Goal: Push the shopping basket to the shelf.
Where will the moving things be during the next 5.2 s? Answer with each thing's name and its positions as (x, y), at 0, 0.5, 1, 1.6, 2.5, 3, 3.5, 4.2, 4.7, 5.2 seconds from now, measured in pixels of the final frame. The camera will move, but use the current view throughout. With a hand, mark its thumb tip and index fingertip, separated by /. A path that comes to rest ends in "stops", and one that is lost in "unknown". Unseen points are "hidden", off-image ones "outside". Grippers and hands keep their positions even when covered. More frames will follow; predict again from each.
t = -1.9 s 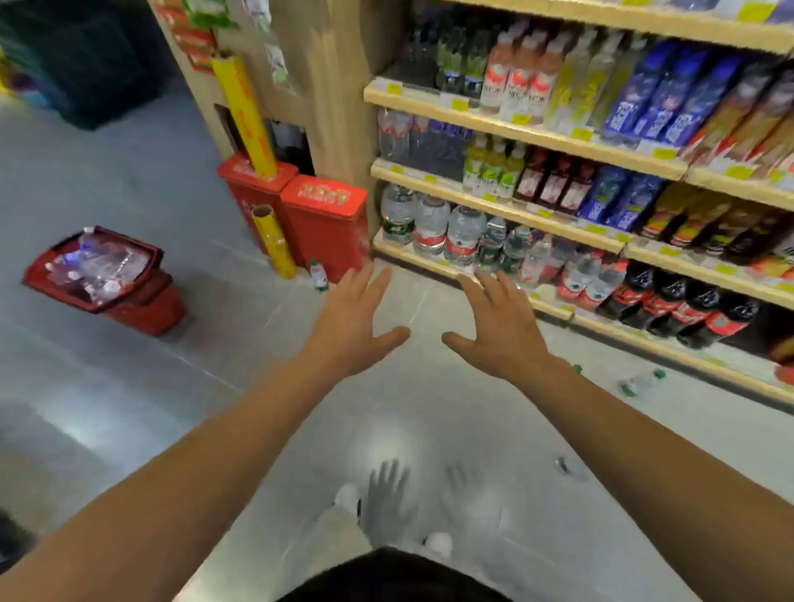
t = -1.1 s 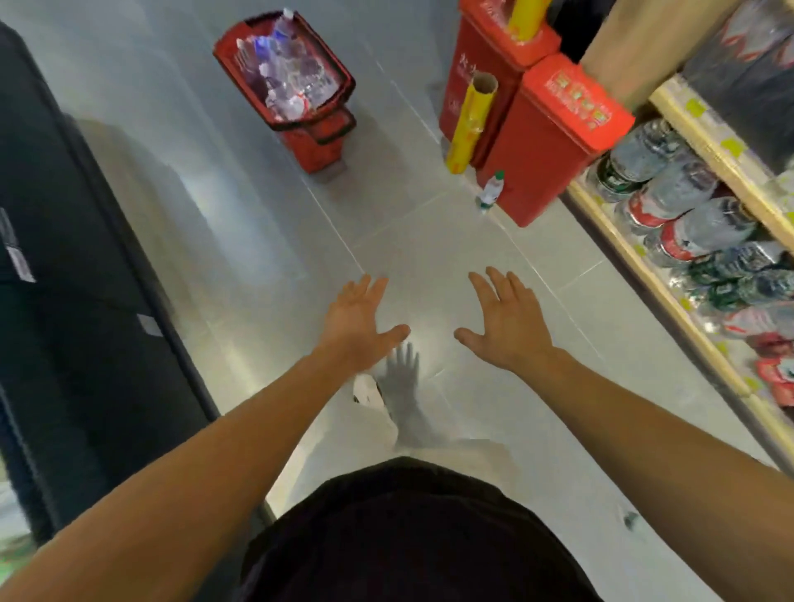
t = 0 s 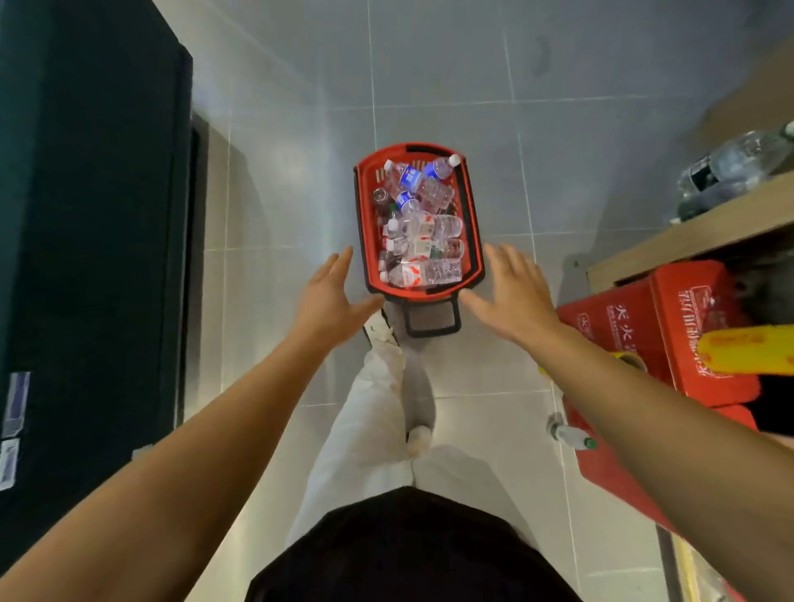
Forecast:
red shopping basket: (418, 226) (418, 226) (422, 223) (423, 224) (422, 238) (432, 304) (429, 422) outside outside outside
blue-label water bottle: (424, 186) (424, 186) (424, 186) (421, 185) (432, 197) (476, 279) (484, 444) outside outside outside
blue-label water bottle: (439, 168) (439, 168) (439, 168) (438, 168) (452, 182) (502, 284) (498, 474) outside outside outside
blue-label water bottle: (407, 205) (407, 205) (407, 205) (407, 203) (414, 212) (450, 276) (467, 418) outside outside outside
blue-label water bottle: hidden (427, 210) (427, 210) (425, 210) (429, 224) (446, 298) (446, 437) outside outside outside
red-and-white-label water bottle: (424, 273) (424, 273) (424, 273) (426, 274) (411, 282) (374, 326) (371, 407) (498, 587) outside outside
red-and-white-label water bottle: (426, 227) (426, 227) (426, 227) (426, 226) (425, 241) (428, 308) (424, 430) outside outside outside
left hand: (382, 293)/(346, 244) (374, 190)/(353, 162) (379, 216)/(367, 195) (377, 222)/(367, 195) (374, 224)/(374, 199) (407, 250)/(428, 231) (451, 365)/(488, 374) (576, 573)/outside outside outside
right hand: (460, 288)/(487, 246) (452, 179)/(468, 155) (453, 203)/(461, 184) (452, 207)/(455, 176) (459, 228)/(467, 193) (464, 331)/(502, 308) (440, 470)/(475, 495) outside outside outside

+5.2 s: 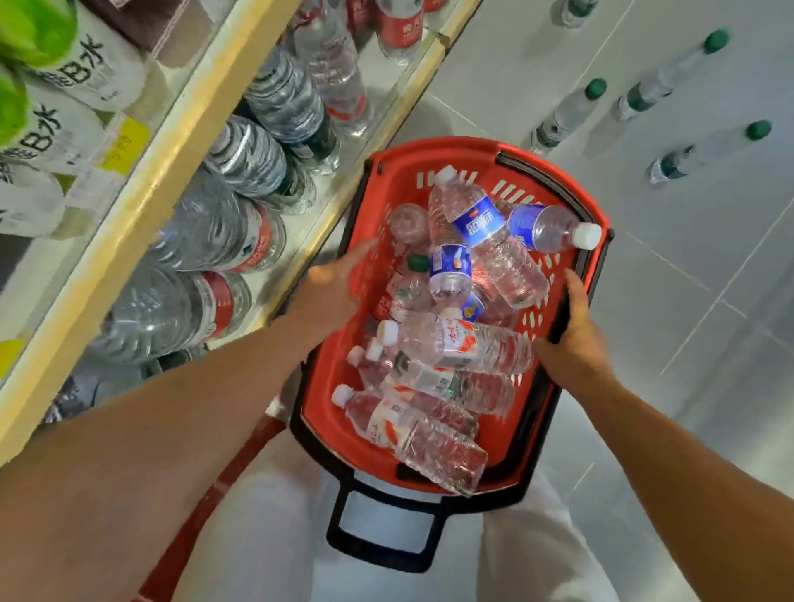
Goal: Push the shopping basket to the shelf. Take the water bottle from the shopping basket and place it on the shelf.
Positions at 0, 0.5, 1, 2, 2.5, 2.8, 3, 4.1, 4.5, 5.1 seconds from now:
red shopping basket: (449, 323) (449, 250) (425, 212) (416, 210) stops
blue-label water bottle: (490, 240) (500, 173) (480, 139) (486, 129) (477, 139) (468, 142) (452, 141) outside outside outside
blue-label water bottle: (541, 228) (545, 166) (526, 137) (528, 133) (530, 105) (500, 92) (497, 94) outside outside outside
blue-label water bottle: (449, 262) (459, 192) (440, 157) hidden hidden hidden hidden hidden hidden hidden
blue-label water bottle: (475, 304) (471, 241) (448, 207) (448, 212) (448, 212) (448, 212) (448, 212) hidden hidden hidden
red-and-white-label water bottle: (413, 438) (403, 345) (368, 303) (347, 313) stops
red-and-white-label water bottle: (457, 341) (452, 268) (423, 230) (447, 230) (447, 230) (447, 230) (447, 230) hidden hidden hidden
left hand: (350, 294)/(374, 234) (362, 209)/(389, 150) (335, 167)/(366, 107) (485, 124)/(451, 84) (486, 119)/(441, 89) (473, 140)/(405, 90) (449, 146)/(387, 88) outside outside outside
right hand: (529, 332)/(566, 270) (520, 260)/(563, 212) (485, 234)/(537, 182) (552, 167)/(561, 137) (541, 128)/(546, 111) (512, 105)/(500, 72) (511, 102)/(496, 69) outside outside outside

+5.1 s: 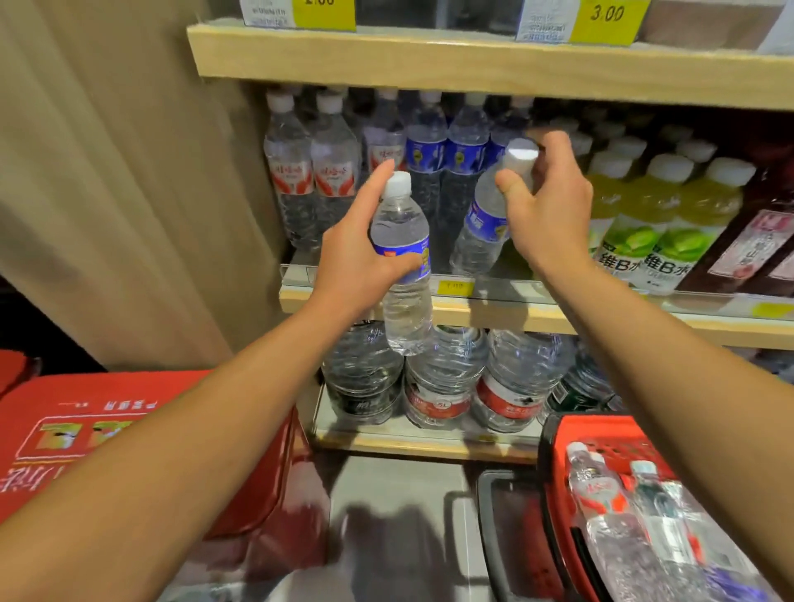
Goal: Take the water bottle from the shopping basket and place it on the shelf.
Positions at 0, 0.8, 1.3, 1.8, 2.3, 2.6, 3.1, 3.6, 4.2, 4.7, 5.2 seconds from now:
blue-label water bottle: (403, 267) (400, 275) (401, 271) (410, 256) (495, 200) (500, 215) (534, 209) (525, 233) stops
blue-label water bottle: (490, 213) (471, 189) (452, 172) stops
left hand: (416, 259)/(388, 167) (410, 259)/(389, 176) (414, 251)/(392, 190) (428, 237)/(398, 154) (510, 212)/(512, 123) (523, 202)/(503, 147) (558, 210)/(545, 125) (557, 289)/(526, 208) (707, 524)/(678, 443) (767, 535)/(730, 458) (735, 500)/(707, 434)
right hand: (500, 172)/(519, 157) (472, 234)/(478, 145) (455, 211)/(460, 134) (458, 227)/(482, 137) (542, 254)/(588, 166) (551, 260)/(602, 181) (552, 268)/(602, 192) (588, 363)/(651, 288) (768, 560)/outside outside (747, 549)/(722, 493)

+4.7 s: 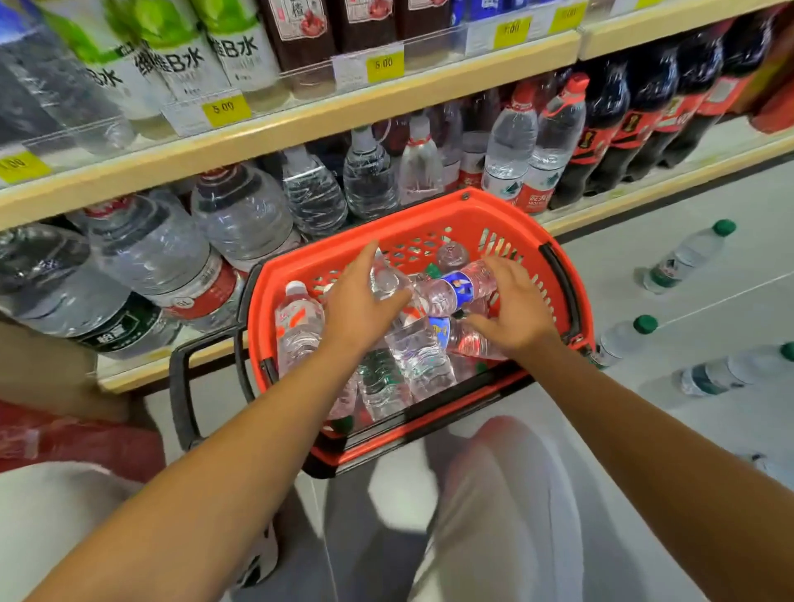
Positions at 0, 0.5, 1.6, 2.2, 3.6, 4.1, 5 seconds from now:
blue-label water bottle: (462, 288) (454, 286) (351, 257) (352, 262) outside outside outside
blue-label water bottle: (447, 334) (447, 334) (450, 323) (456, 315) (5, 112) (39, 111) (64, 122)
left hand: (407, 290)/(375, 237) (386, 272)/(360, 223) (368, 292)/(330, 209) (370, 292)/(326, 210) outside outside (11, 97)/outside
right hand: (465, 315)/(485, 256) (452, 308)/(428, 272) (446, 334)/(425, 291) (443, 332)/(431, 288) (2, 134)/outside (42, 133)/(23, 17) (71, 142)/(65, 42)

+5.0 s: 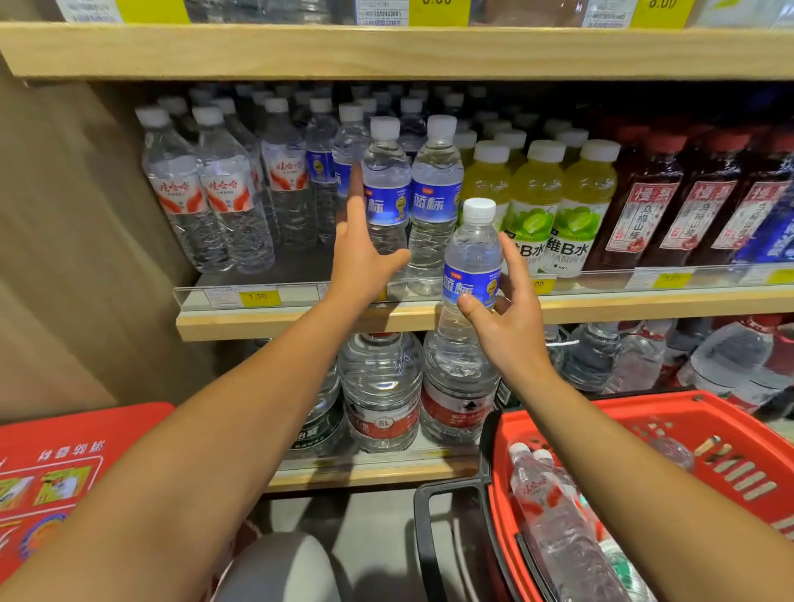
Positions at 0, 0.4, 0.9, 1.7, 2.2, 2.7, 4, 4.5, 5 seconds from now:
blue-label water bottle: (470, 285) (459, 289) (392, 279) (286, 192) (331, 205) (328, 218) stops
red-and-white-label water bottle: (558, 524) (558, 524) (558, 524) (558, 524) (558, 524) (558, 524) (599, 534) (586, 519) (582, 520)
left hand: (406, 252)/(359, 182) (391, 272)/(351, 180) (410, 345)/(362, 235) (327, 239)/(247, 182) (356, 260)/(317, 228) (390, 318)/(338, 255) (639, 528)/(586, 482) (615, 529)/(549, 443) (612, 524)/(551, 438)
right hand: (461, 298)/(499, 237) (451, 297)/(488, 235) (390, 293)/(417, 224) (390, 291)/(412, 211) (392, 302)/(415, 226) (466, 378)/(492, 300) (675, 544)/(681, 483) (646, 518)/(663, 465) (668, 523)/(661, 447)

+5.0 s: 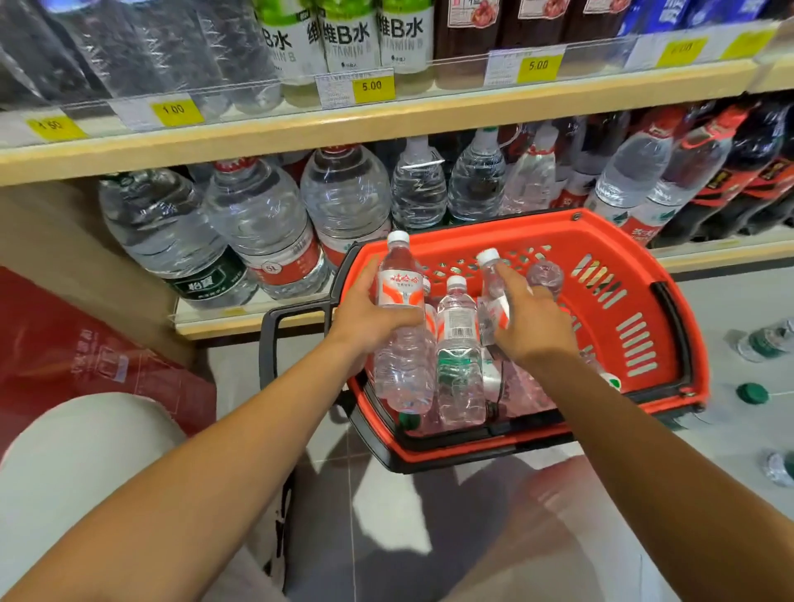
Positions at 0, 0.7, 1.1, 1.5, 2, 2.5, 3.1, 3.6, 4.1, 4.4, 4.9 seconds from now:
red-and-white-label water bottle: (402, 323) (184, 232) outside outside outside outside outside outside outside outside outside
red-and-white-label water bottle: (511, 325) (345, 212) (190, 175) (146, 150) (140, 162) (140, 171) (140, 178) (145, 184) (154, 197) (165, 202) (154, 203)
left hand: (425, 323)/(391, 257) (209, 260)/(99, 163) (17, 180)/outside outside (35, 34)/outside (12, 3)/outside (31, 17)/outside (38, 20)/outside (69, 35)/outside (68, 22)/outside (50, 12)/outside
right hand: (497, 324)/(501, 258) (332, 243)/(328, 105) (176, 209)/(161, 58) (147, 185)/(114, 48) (150, 193)/(102, 74) (152, 199)/(109, 88) (148, 205)/(104, 90) (149, 211)/(113, 97) (163, 223)/(124, 117) (169, 229)/(140, 127) (154, 228)/(130, 127)

